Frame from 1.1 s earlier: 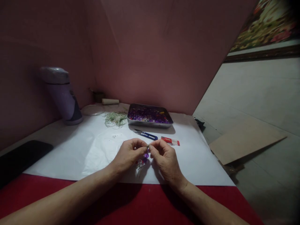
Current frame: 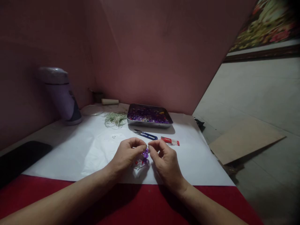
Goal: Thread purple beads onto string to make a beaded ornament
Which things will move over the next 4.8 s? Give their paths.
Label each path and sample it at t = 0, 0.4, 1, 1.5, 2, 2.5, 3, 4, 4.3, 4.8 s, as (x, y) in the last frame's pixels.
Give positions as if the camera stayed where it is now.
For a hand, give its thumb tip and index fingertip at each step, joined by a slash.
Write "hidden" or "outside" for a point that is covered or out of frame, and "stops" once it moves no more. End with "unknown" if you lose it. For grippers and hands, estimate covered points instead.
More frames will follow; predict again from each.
right hand: (150, 148)/(148, 149) (151, 148)/(150, 151) (154, 143)/(151, 147) (150, 147)/(150, 151) stops

